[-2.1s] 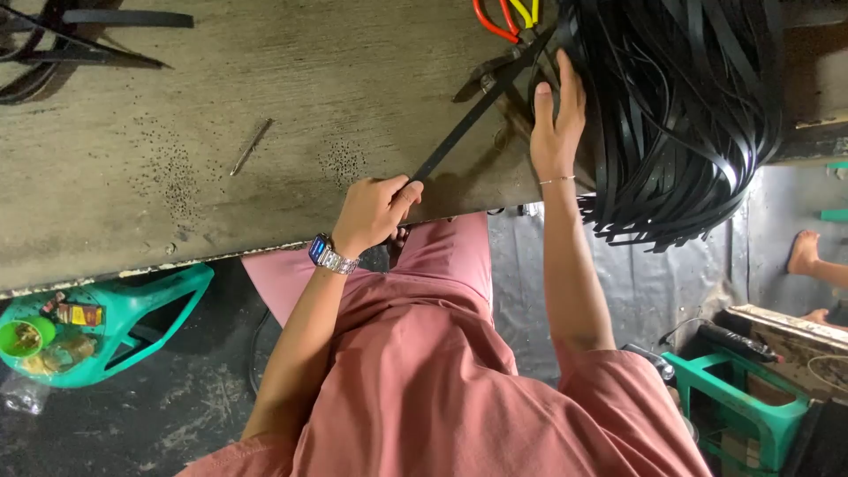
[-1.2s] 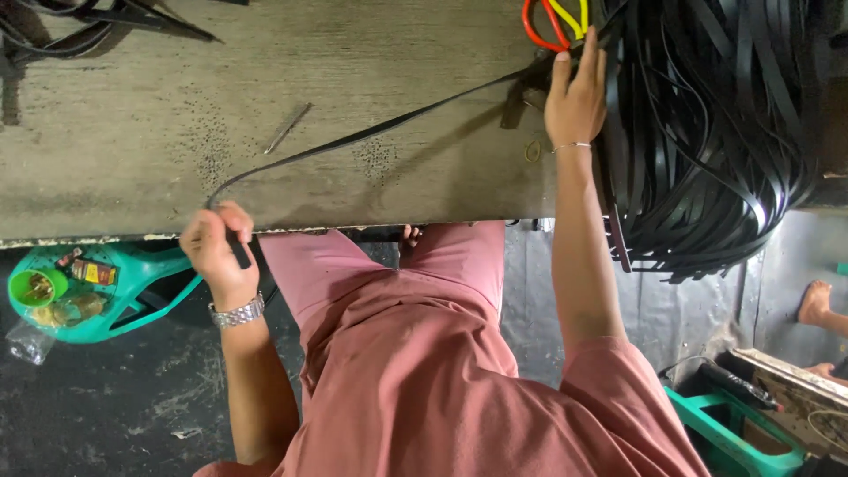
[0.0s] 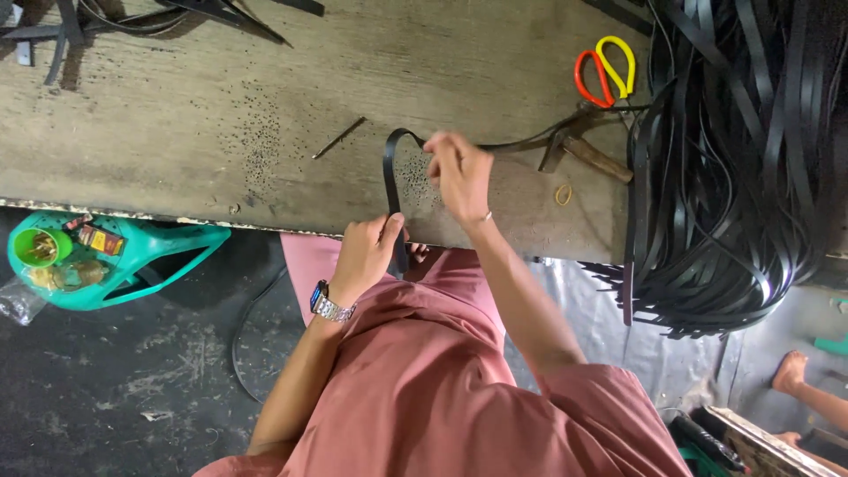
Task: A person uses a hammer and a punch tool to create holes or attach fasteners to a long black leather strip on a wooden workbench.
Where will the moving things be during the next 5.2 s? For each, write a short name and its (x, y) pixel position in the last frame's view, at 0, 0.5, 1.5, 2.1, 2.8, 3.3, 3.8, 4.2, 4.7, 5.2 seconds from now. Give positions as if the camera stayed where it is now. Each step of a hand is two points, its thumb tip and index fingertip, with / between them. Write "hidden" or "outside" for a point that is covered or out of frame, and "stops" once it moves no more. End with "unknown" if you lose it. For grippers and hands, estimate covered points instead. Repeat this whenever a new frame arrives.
long black leather strip: (413, 135) (427, 64) (422, 73) (436, 68) (436, 65) (436, 70) (436, 74) (437, 75) (437, 73) (435, 64)
thin metal punch: (341, 136) (341, 136) (343, 132) (365, 141) (392, 153) (415, 154) (423, 152) stops
left hand: (401, 219)/(401, 246) (421, 206)/(405, 235) (342, 145)/(337, 134) (343, 136)/(341, 139) (396, 149)/(399, 148) (421, 151)/(423, 150) (428, 147)/(430, 157) (428, 149)/(431, 156) (428, 150)/(433, 161) (431, 159)/(437, 169)
right hand: (441, 139)/(424, 152) (422, 93)/(417, 68) (394, 211)/(401, 143) (415, 202)/(427, 138) (419, 212)/(429, 131) (413, 207)/(428, 131) (414, 208)/(427, 129) (413, 209)/(428, 128) (413, 208)/(428, 129) (439, 187)/(450, 145)

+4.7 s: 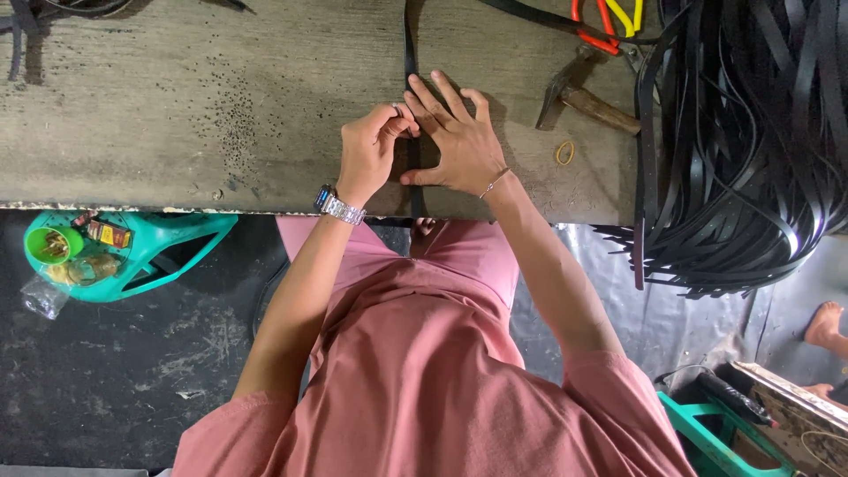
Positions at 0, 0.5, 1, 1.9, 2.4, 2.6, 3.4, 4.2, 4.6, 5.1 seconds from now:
thin metal punch: (403, 118) (407, 124) (407, 128) (414, 136) (417, 136) (419, 134) (415, 139) (391, 109) (398, 105) (400, 108)
wooden-handled hammer: (583, 102) (583, 102) (583, 104) (449, 143) (460, 141) (607, 121) (536, 107) (540, 119) stops
left hand: (403, 115)/(410, 127) (410, 125)/(416, 136) (409, 127)/(417, 141) (409, 134)/(409, 149) (422, 134)/(424, 146) (424, 134)/(422, 144) (427, 141)/(429, 146) (399, 102)/(405, 105) (408, 100)/(413, 110) (412, 104)/(414, 115)
right hand: (397, 180)/(406, 92) (422, 155)/(429, 108) (571, 106)/(595, 108) (450, 165)/(466, 139) (458, 161)/(475, 162) (467, 157)/(499, 162) (496, 133)/(501, 103) (409, 156)/(413, 125) (408, 157)/(416, 116) (407, 156)/(418, 117)

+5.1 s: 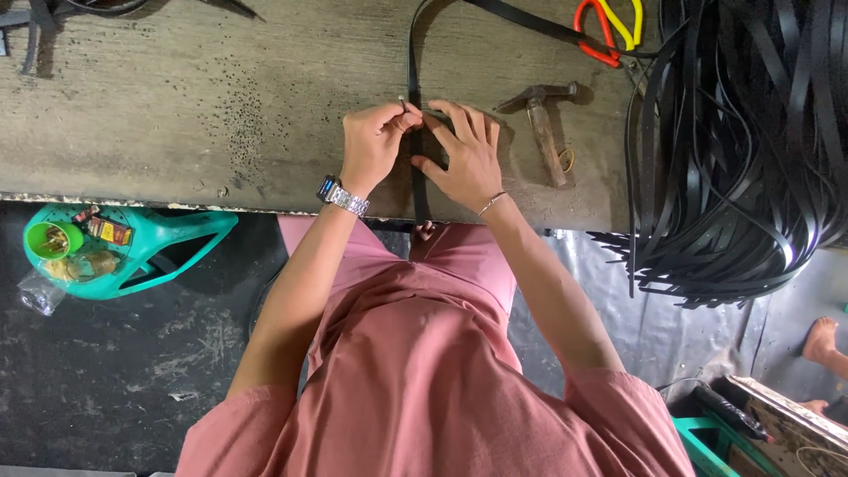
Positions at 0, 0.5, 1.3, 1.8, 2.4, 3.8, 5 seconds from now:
long black leather strip: (413, 27) (412, 23) (412, 23) (412, 23) (412, 23) (410, 56) (410, 56)
thin metal punch: (407, 111) (416, 121) (421, 126) (417, 133) (418, 125) (400, 127) (407, 134)
wooden-handled hammer: (542, 125) (545, 117) (457, 124) (464, 133) (549, 114) stops
left hand: (418, 108)/(420, 118) (418, 119)/(423, 133) (425, 127)/(423, 135) (425, 130)/(422, 137) (430, 126)/(425, 131) (412, 128)/(415, 130) (417, 139)/(417, 146)
right hand: (412, 159)/(423, 121) (541, 137)/(564, 125) (459, 151)/(479, 134) (472, 162)/(497, 171) (465, 142)/(469, 109) (402, 189)/(420, 136) (402, 188)/(418, 134)

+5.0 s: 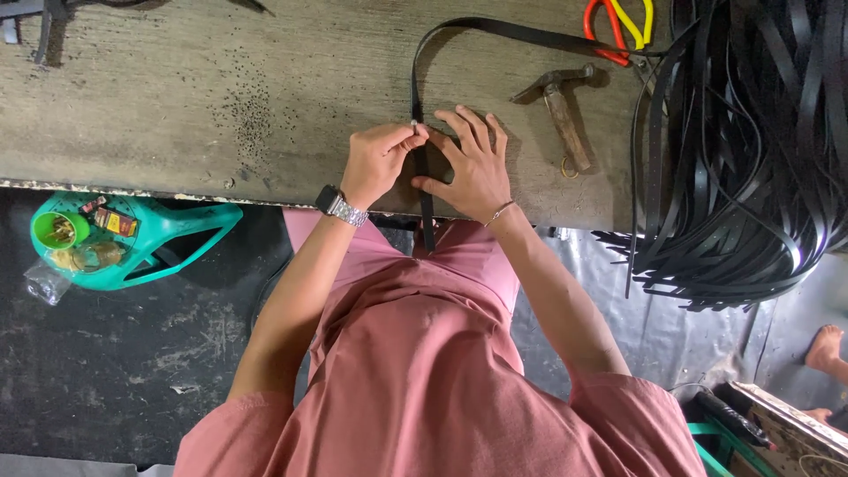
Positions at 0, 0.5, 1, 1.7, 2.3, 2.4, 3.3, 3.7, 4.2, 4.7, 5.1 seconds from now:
thin metal punch: (415, 129) (417, 137) (421, 142) (423, 149) (423, 143) (424, 144) (423, 144) (372, 101) (401, 111) (404, 111) (412, 120)
wooden-handled hammer: (560, 111) (560, 111) (513, 146) (461, 155) (613, 175) (543, 170) (551, 115) stops
left hand: (424, 134)/(424, 141) (423, 140)/(427, 148) (421, 144)/(424, 153) (431, 150)/(429, 160) (427, 145)/(427, 158) (424, 145)/(419, 161) (428, 151)/(429, 150) (380, 97)/(387, 99) (411, 108)/(415, 114) (416, 110)/(419, 120) (418, 120)/(421, 131)
right hand: (408, 183)/(425, 129) (532, 133)/(558, 106) (493, 168)/(522, 169) (464, 180)/(479, 160) (501, 191)/(514, 185) (476, 190)/(491, 185) (440, 156)/(422, 114) (410, 159)/(415, 115) (409, 163)/(419, 109) (409, 163)/(418, 109) (543, 135)/(572, 113)

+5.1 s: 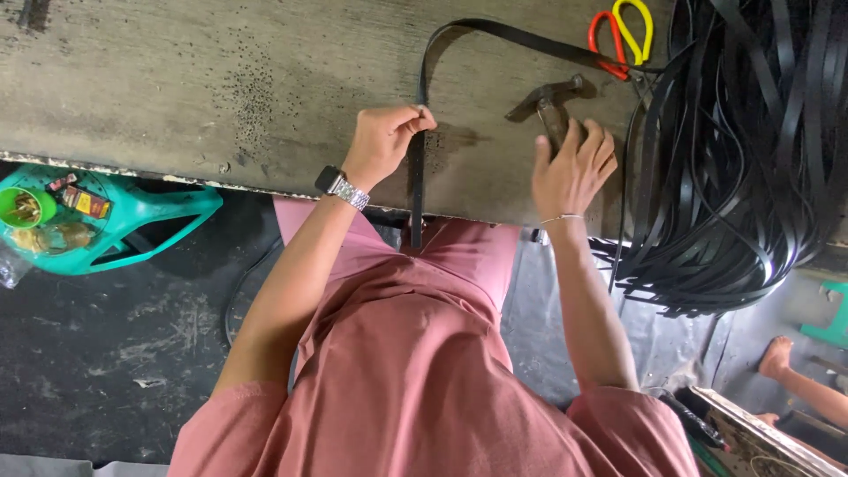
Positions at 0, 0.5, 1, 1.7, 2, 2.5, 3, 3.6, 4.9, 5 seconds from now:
thin metal punch: (421, 115) (423, 126) (425, 121) (421, 124) (421, 121) (400, 92) (406, 103) (407, 101) (424, 120) (426, 120)
wooden-handled hammer: (551, 119) (465, 142) (650, 227) (541, 117) (554, 123) (554, 123) (554, 123) (554, 123) (538, 120) (529, 128)
left hand: (427, 115)/(429, 127) (430, 126)/(427, 136) (440, 127)/(429, 134) (437, 123)/(439, 125) (435, 118)/(430, 121) (395, 76)/(405, 86) (411, 96)/(418, 109) (412, 95)/(419, 106) (424, 119)/(427, 128) (426, 123)/(426, 130)
right hand: (545, 140)/(573, 120) (468, 164)/(492, 167) (575, 195)/(570, 206) (534, 144)/(547, 114) (419, 143)/(425, 106) (414, 153)/(419, 114) (411, 160)/(423, 115) (414, 161)/(424, 118) (533, 142)/(552, 140) (520, 156)/(533, 156)

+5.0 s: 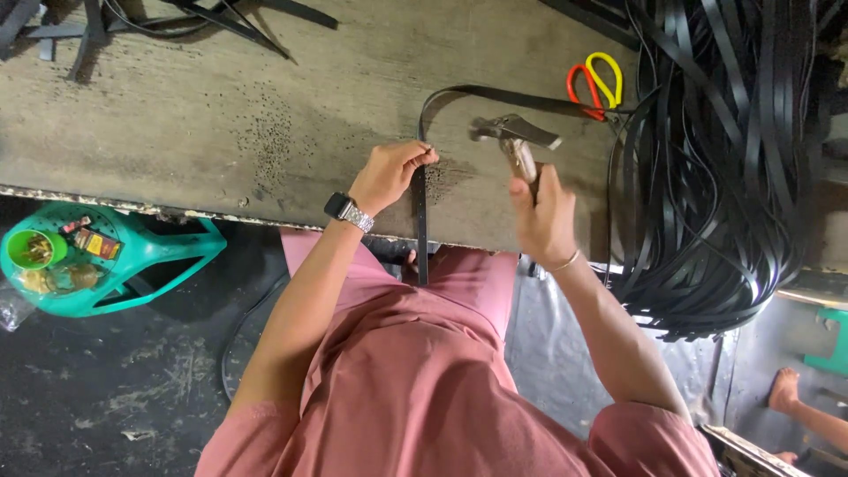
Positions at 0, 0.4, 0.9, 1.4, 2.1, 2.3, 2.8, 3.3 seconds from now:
thin metal punch: (428, 154) (430, 159) (422, 157) (426, 152) (393, 129) (405, 131) (408, 137) (411, 138)
wooden-handled hammer: (521, 156) (466, 166) (455, 171) (531, 154) (539, 155) stops
left hand: (428, 157)/(429, 163) (429, 160)/(427, 167) (427, 160)/(424, 163) (432, 153)/(435, 157) (397, 131)/(403, 143) (406, 120)/(412, 126) (413, 132)/(415, 137) (420, 135)/(421, 142)
right hand: (514, 182)/(526, 184) (465, 188)/(486, 192) (473, 194)/(484, 204) (533, 171)/(549, 159) (418, 176)/(417, 147) (415, 185)/(418, 155) (412, 188)/(420, 146) (414, 188)/(422, 146)

